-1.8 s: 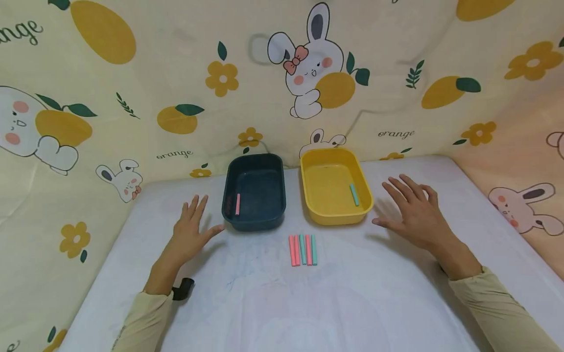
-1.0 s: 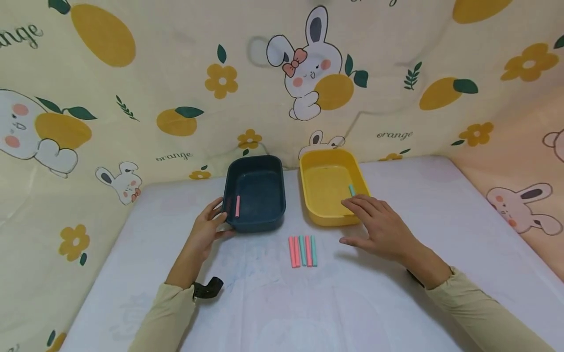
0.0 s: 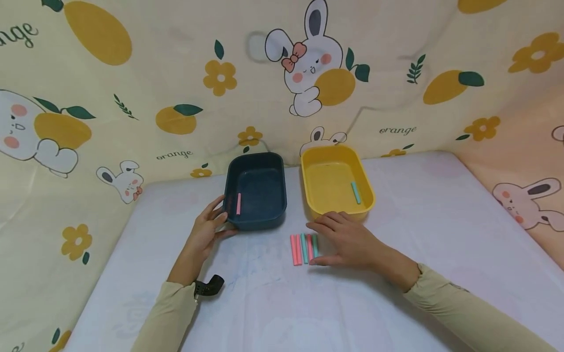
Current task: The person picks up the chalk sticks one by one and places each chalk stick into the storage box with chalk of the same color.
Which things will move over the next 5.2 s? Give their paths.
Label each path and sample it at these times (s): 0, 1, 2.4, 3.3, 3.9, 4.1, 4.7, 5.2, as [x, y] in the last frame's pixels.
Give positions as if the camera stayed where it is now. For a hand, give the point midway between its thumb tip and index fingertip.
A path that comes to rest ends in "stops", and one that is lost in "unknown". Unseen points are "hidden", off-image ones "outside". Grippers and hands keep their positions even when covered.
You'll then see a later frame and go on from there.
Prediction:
pink chalk stick: [310, 247] [311, 249] [305, 242] [298, 234] [286, 226] [280, 221] [271, 214] [265, 209]
right hand: [315, 245] [314, 250] [310, 243] [303, 235] [291, 226] [285, 222] [276, 214] [269, 209]

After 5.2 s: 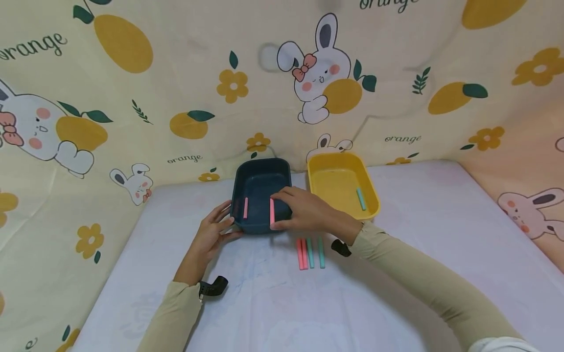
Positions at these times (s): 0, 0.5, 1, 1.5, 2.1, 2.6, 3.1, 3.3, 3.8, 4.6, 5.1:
pink chalk stick: [272, 212] [266, 207] [258, 206] [256, 207] [250, 205] stops
right hand: [276, 212] [271, 207] [262, 207] [259, 207] [254, 207] [252, 209] [253, 202] [256, 200] [277, 219] [308, 252] [308, 255]

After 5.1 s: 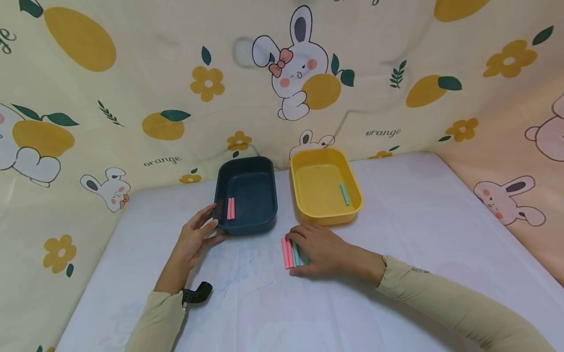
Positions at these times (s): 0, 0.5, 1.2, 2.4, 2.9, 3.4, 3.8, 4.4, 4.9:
pink chalk stick: [290, 253] [290, 254] [288, 254] [286, 239] [279, 232] [264, 224] [261, 219] [259, 213] [259, 206]
right hand: [293, 254] [293, 253] [292, 254] [291, 240] [284, 233] [270, 225] [266, 219] [264, 212] [264, 206]

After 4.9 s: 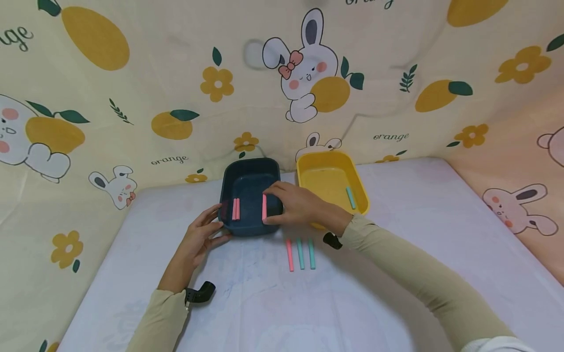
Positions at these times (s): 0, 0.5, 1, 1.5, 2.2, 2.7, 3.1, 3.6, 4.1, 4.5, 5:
pink chalk stick: [264, 207] [260, 205] [256, 207] [250, 208] [242, 208] stops
right hand: [270, 207] [265, 205] [261, 207] [254, 209] [246, 210] [245, 209] [243, 208] [252, 209] [277, 228] [294, 243] [293, 255]

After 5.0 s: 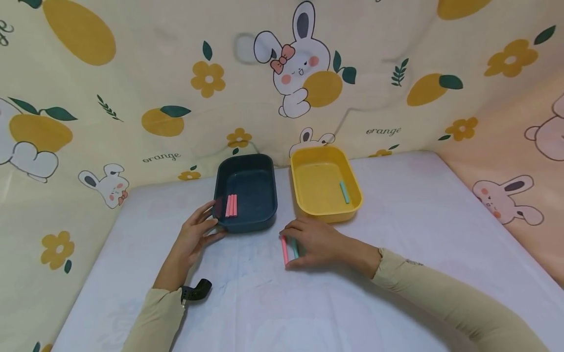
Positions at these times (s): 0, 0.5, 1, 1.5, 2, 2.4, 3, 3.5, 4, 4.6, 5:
pink chalk stick: [285, 251] [285, 251] [285, 253] [285, 250] [283, 246] [282, 239] [279, 233] [272, 229] [265, 219] [262, 206] [266, 199]
right hand: [288, 251] [290, 251] [289, 253] [289, 251] [288, 248] [287, 240] [284, 234] [277, 229] [270, 219] [267, 206] [272, 198]

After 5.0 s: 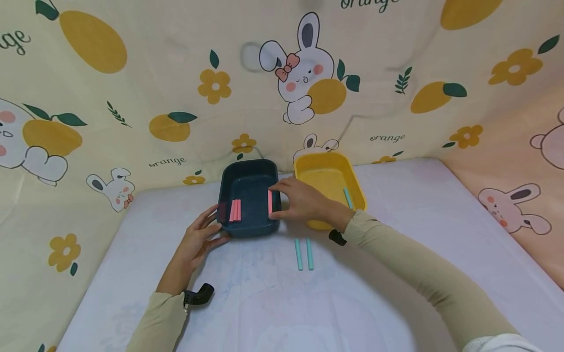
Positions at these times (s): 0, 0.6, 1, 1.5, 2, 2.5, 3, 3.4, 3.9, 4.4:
pink chalk stick: [270, 203] [272, 200] [268, 199] [257, 201] [249, 204] [242, 207] stops
right hand: [275, 203] [277, 199] [273, 200] [262, 202] [254, 204] [247, 208] [247, 209] [245, 208] [249, 205] [269, 204]

